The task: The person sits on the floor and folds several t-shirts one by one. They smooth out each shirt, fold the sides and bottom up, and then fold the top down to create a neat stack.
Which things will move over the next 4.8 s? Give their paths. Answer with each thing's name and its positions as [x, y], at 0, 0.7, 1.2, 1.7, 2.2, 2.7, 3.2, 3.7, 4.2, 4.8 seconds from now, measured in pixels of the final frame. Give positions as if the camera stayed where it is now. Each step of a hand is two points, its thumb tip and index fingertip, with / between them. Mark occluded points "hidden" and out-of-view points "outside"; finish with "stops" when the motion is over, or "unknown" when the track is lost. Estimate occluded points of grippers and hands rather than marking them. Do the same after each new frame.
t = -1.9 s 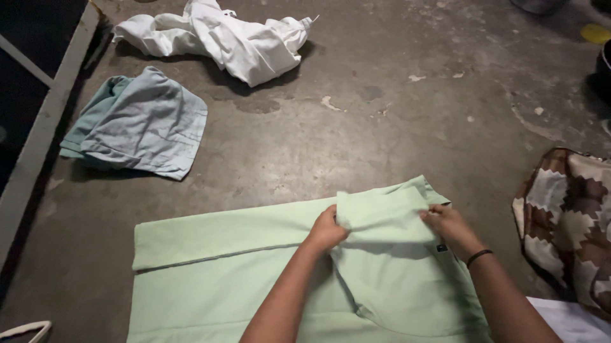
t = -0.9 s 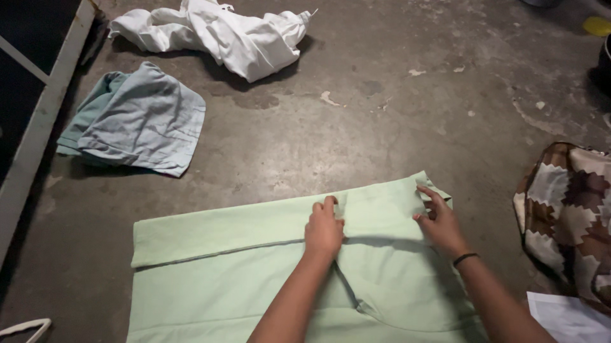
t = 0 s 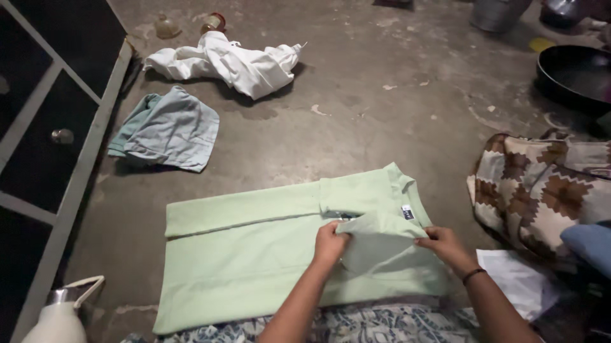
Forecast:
left hand: [348, 236]/[350, 226] [343, 224]/[355, 208] [339, 272]/[339, 263] [358, 268]/[353, 248] [356, 269]/[352, 248] [362, 272]/[361, 248] [352, 255]/[338, 248] [346, 264]/[345, 249] [349, 263]/[341, 252] [344, 257]/[341, 235]
right hand: [419, 242]/[417, 239] [409, 226]/[410, 204] [427, 248]/[425, 241] [413, 254]/[411, 227] [410, 258]/[409, 230] [407, 248]/[405, 230] [409, 242]/[419, 222] [408, 247]/[415, 227] [413, 231]/[412, 220] [409, 241]/[415, 219]

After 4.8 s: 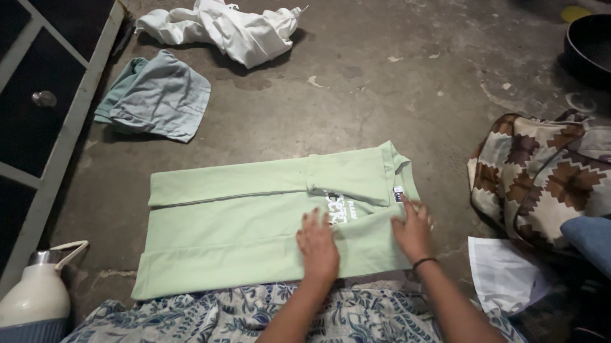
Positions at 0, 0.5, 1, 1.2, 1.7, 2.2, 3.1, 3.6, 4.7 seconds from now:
light green printed t-shirt: [281, 221] [284, 221] [284, 221] [284, 221] [284, 221] [284, 221] [284, 221] [274, 222] [276, 207]
left hand: [326, 233]/[324, 211] [352, 248]/[337, 219] [257, 237]/[240, 216] [243, 235]/[231, 217] [328, 216]/[319, 192] [337, 186]/[326, 164] [271, 202]/[269, 184] [363, 180]/[364, 159] [356, 174]/[352, 151]
right hand: [394, 221]/[403, 198] [356, 242]/[371, 211] [371, 227]/[392, 201] [342, 222]/[351, 196] [331, 214]/[329, 187] [338, 185]/[347, 160] [396, 171]/[398, 166] [386, 153]/[394, 157] [390, 162]/[398, 148]

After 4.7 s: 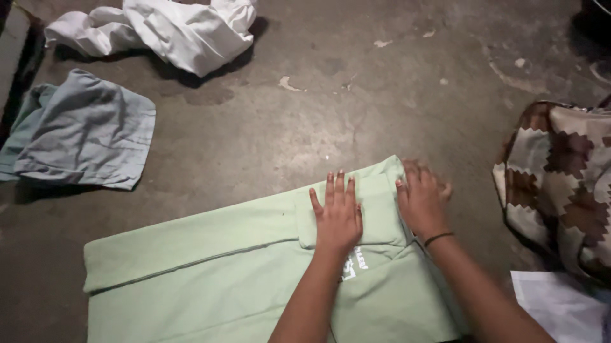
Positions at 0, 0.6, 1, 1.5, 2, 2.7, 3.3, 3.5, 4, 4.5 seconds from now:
light green printed t-shirt: [263, 276] [268, 269] [269, 265] [269, 265] [270, 271] [273, 266] [277, 265] stops
left hand: [358, 204]/[349, 175] [332, 178]/[325, 174] [341, 193]/[331, 171] [331, 216]/[323, 197] [329, 279]/[309, 267] [332, 278]/[325, 262] [331, 274]/[322, 261] [332, 279]/[315, 262] [361, 295]/[337, 260] [240, 294]/[213, 270]
right hand: [397, 183]/[405, 163] [396, 155]/[404, 144] [352, 200]/[349, 176] [433, 205]/[420, 185] [428, 257]/[422, 237] [408, 244]/[410, 226] [408, 229]/[404, 217] [406, 232]/[408, 211] [366, 283]/[377, 239] [380, 256]/[383, 232]

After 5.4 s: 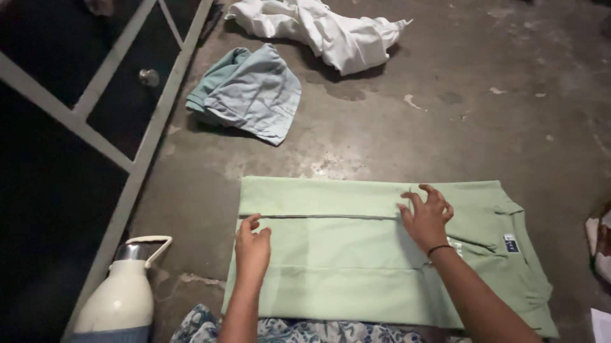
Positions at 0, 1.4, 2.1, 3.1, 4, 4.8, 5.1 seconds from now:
light green printed t-shirt: [382, 250] [382, 250] [381, 246] [422, 251] [427, 248] stops
left hand: [267, 228]/[257, 216] [250, 260]/[235, 254] [249, 258]/[245, 257] [386, 301]/[380, 268] [348, 281]/[324, 244] [334, 262]/[314, 244] [334, 264]/[317, 253]
right hand: [401, 209]/[404, 198] [243, 224]/[230, 208] [247, 210]/[238, 203] [374, 213]/[376, 189] [321, 214]/[328, 186] [323, 216]/[334, 198] [319, 225]/[330, 201]

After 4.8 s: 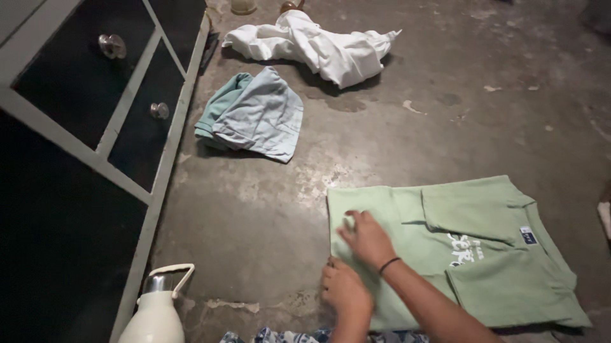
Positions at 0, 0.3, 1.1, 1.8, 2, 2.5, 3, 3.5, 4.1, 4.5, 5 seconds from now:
light green printed t-shirt: [447, 252] [447, 256] [467, 256] [467, 249] [472, 254] [477, 247] [475, 244] [480, 248] [486, 253] [481, 253] [472, 255]
left hand: [355, 276]/[332, 259] [355, 278]/[336, 268] [493, 301]/[462, 253] [514, 299]/[496, 267] [484, 296]/[477, 272] [490, 231]/[473, 221] [470, 206]/[467, 209] [545, 223]/[525, 211] [471, 221]/[456, 202] [449, 243]/[418, 227] [453, 265]/[439, 267]
right hand: [341, 230]/[349, 212] [336, 240]/[345, 215] [459, 207]/[449, 193] [483, 256]/[483, 231] [489, 274]/[493, 251] [500, 308]/[508, 282] [505, 307]/[504, 276] [568, 318]/[564, 297] [532, 272]/[530, 253] [531, 288]/[541, 269] [527, 308]/[547, 275]

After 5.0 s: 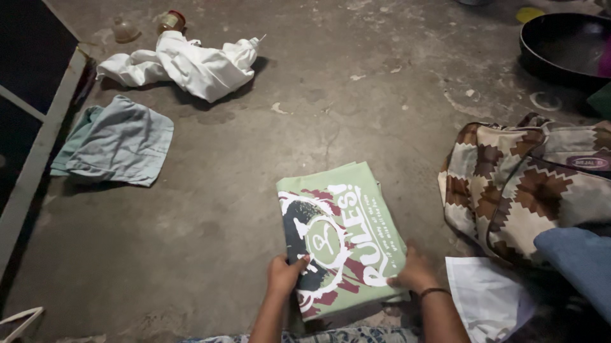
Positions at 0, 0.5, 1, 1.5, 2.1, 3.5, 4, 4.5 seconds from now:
light green printed t-shirt: [341, 242] [341, 244] [341, 239] [330, 243] outside outside outside outside
left hand: [308, 259]/[302, 262] [303, 243]/[294, 252] [297, 246]/[300, 242] [271, 270]/[263, 254] outside outside outside outside
right hand: [390, 284]/[412, 247] [376, 227]/[386, 215] [377, 222]/[377, 223] [393, 237]/[393, 223] outside outside outside outside

